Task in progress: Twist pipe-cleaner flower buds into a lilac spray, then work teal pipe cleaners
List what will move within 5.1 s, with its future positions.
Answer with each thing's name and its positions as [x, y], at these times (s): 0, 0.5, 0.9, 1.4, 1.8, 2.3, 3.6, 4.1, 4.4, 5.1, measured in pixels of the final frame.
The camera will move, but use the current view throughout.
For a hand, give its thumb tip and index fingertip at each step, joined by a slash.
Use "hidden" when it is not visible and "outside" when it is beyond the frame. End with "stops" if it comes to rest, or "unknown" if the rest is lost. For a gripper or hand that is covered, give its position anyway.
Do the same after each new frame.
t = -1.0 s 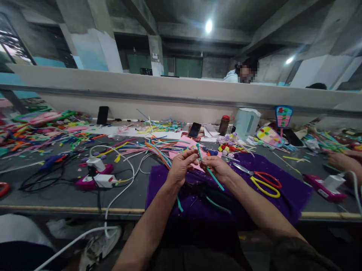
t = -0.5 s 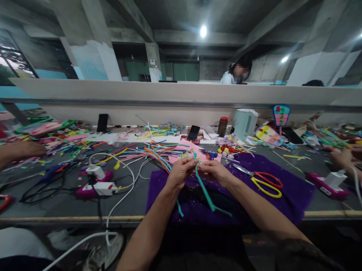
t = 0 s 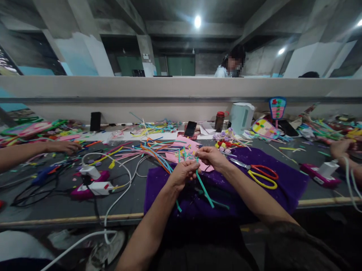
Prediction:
bent teal pipe cleaner: [197, 175] [199, 176] [197, 173] [190, 171] [190, 173] [186, 168] [192, 167] [192, 164] [192, 165] [191, 170]
left hand: [199, 164]/[198, 169] [203, 168]/[201, 173] [200, 168]/[199, 171] [188, 162]/[189, 164] [189, 163]/[190, 166] [183, 160]/[185, 161] [187, 163]/[187, 161] [187, 162]/[186, 163] [184, 161]/[186, 161] [179, 160]/[181, 161]
right hand: [197, 155]/[198, 156] [201, 154]/[203, 157] [197, 158]/[198, 161] [195, 168]/[189, 168] [195, 173]/[194, 172] [210, 149]/[213, 156] [194, 171]/[197, 174] [192, 170]/[195, 172] [194, 170]/[195, 172] [194, 166]/[193, 170]

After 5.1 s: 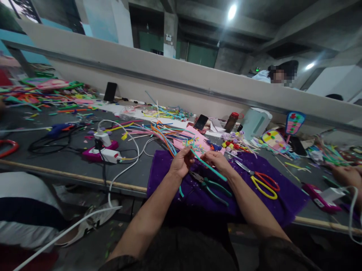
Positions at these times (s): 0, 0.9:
right hand: [204, 157]/[201, 160] [198, 172]/[193, 163]

